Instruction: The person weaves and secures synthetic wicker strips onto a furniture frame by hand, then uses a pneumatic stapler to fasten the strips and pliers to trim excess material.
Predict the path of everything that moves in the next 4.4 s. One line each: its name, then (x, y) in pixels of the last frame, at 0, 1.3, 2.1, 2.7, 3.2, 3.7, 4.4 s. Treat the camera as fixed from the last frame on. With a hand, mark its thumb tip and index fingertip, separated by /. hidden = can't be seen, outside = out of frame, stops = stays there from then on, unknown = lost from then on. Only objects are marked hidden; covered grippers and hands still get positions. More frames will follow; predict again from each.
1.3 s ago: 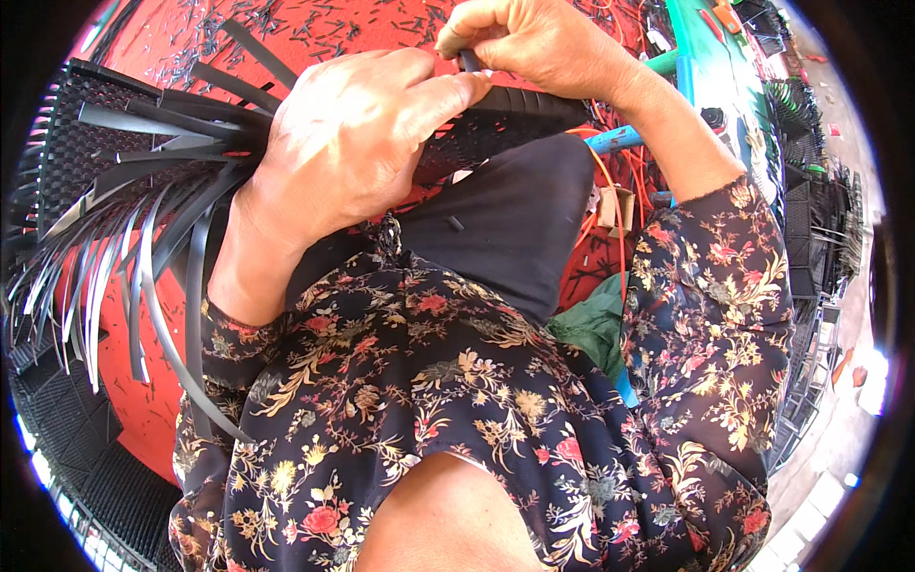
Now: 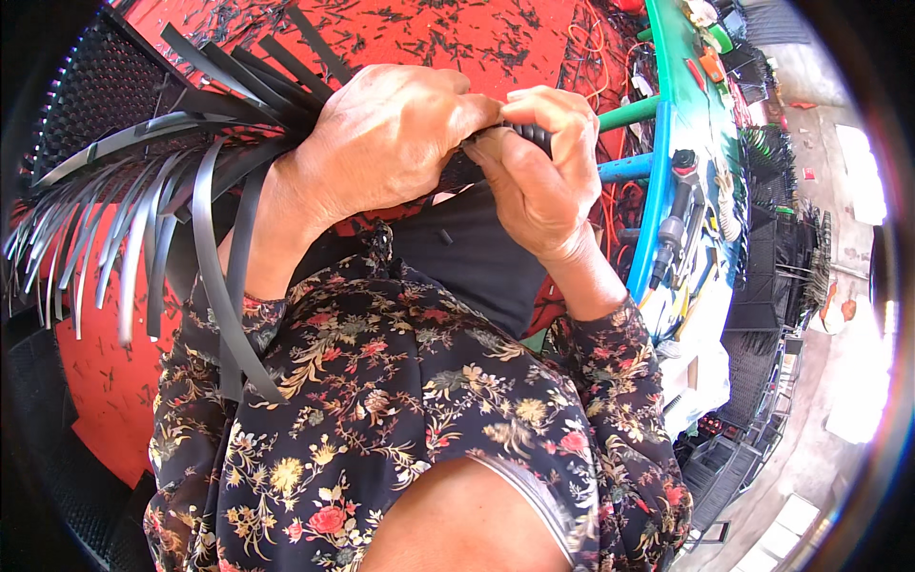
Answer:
black woven wicker furniture frame: (272, 157) (288, 163) (295, 132) (276, 140) (270, 141) (309, 115) (330, 132)
gray pneumatic stapler: (676, 207) (676, 207) (676, 207) (679, 202) (702, 196) (658, 204) (655, 230)
left hand: (452, 131)/(488, 106) (456, 137)/(487, 105) (459, 130)/(475, 109) (430, 147)/(450, 118) (445, 134)/(456, 105) (455, 117)/(476, 96) (488, 131)/(512, 114)
right hand: (473, 148)/(494, 141) (480, 92)/(487, 95) (444, 95)/(452, 103) (652, 197)/(685, 213) (671, 198)/(674, 209) (642, 290)/(640, 266) (641, 317)/(632, 298)

